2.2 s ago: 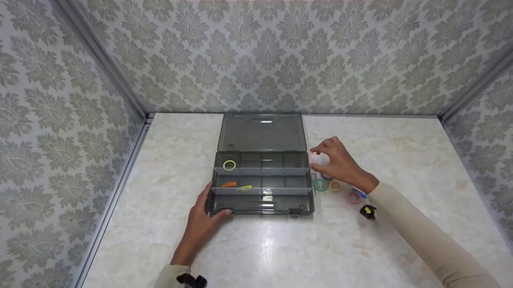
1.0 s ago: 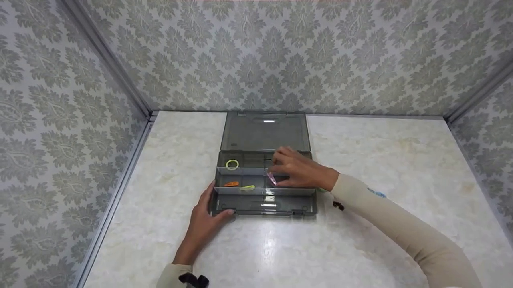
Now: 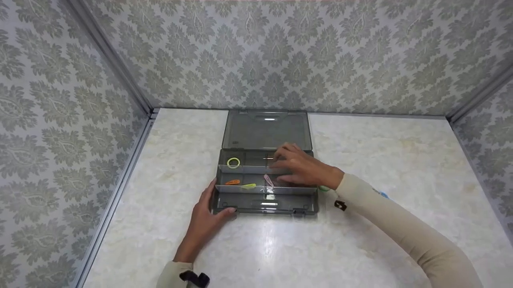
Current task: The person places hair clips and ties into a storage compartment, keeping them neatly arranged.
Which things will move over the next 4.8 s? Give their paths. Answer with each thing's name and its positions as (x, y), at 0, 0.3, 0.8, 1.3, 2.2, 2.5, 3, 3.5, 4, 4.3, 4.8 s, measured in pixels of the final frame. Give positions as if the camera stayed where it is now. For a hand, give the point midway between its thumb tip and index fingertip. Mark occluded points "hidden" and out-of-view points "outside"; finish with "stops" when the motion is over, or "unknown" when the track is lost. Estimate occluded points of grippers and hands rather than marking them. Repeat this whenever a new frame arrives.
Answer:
purple hair tie: hidden hidden hidden (332, 175) (332, 174) (333, 174) (333, 173) (334, 167) (326, 153) (317, 145) (294, 144)
right hand: (269, 174) (282, 166) (307, 160) (322, 164) (327, 172) (326, 173) (327, 173) (328, 166) (320, 152) (311, 144) (288, 146)

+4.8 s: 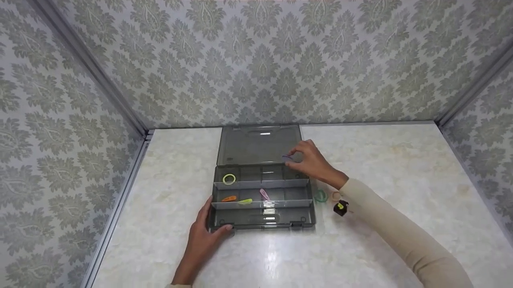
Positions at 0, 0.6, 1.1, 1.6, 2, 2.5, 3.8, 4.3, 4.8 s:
purple hair tie: (288, 157) (264, 169) (254, 173) (246, 175) (243, 178) stops
right hand: (282, 159) (260, 169) (250, 174) (242, 175) (238, 176) (247, 171) (323, 172) (328, 192) (328, 194)

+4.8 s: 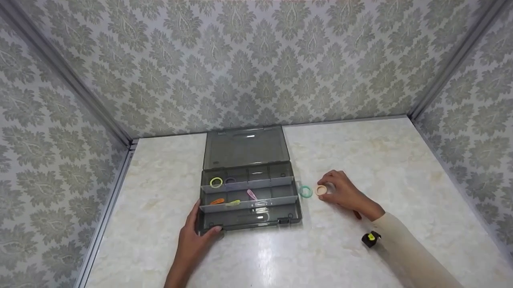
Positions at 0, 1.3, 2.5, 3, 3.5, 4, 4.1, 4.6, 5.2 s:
peach hair tie: (321, 190) (315, 176) (281, 163) (269, 166) (256, 171) (250, 174) (249, 175) (246, 178) (243, 181)
right hand: (313, 190) (310, 176) (276, 165) (264, 168) (251, 172) (246, 174) (246, 175) (242, 177) (240, 177)

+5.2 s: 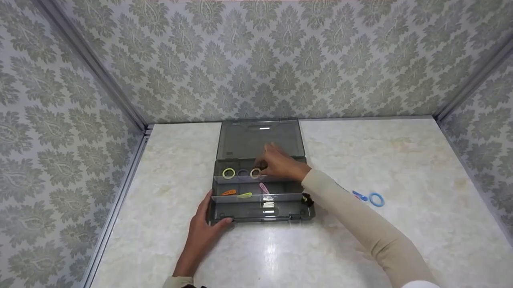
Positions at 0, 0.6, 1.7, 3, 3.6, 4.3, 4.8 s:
mint green hair tie: (319, 189) (319, 189) (319, 189) (322, 185) (323, 168) (294, 164) (276, 167)
right hand: (253, 170) (279, 165) (322, 174) (318, 185) (317, 169) (290, 165) (273, 166)

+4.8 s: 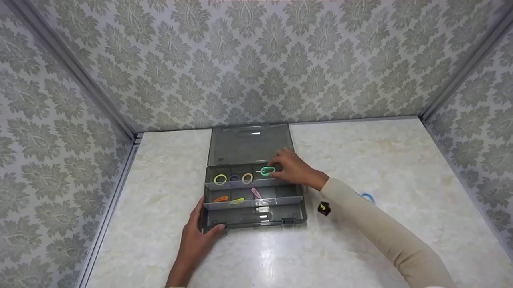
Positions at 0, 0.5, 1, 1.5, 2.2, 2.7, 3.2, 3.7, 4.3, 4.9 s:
mint green hair tie: (267, 171) (261, 175) (261, 180) stops
light blue hair tie: (367, 199) (367, 199) (367, 199) (367, 199) (367, 199) (367, 199) (367, 199) (368, 199) (362, 192) (334, 177)
right hand: (264, 171) (259, 174) (256, 173) (287, 164) (341, 178) (353, 189) (361, 195) (362, 198) (356, 191) (329, 178)

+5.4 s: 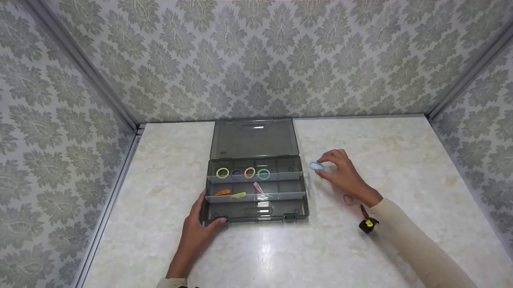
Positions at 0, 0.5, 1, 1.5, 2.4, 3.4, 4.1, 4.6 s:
light blue hair tie: (317, 166) (301, 163) (288, 164) (279, 166) (278, 170) stops
right hand: (312, 166) (296, 165) (283, 165) (274, 165) (296, 161) (339, 186) (345, 196) (342, 198)

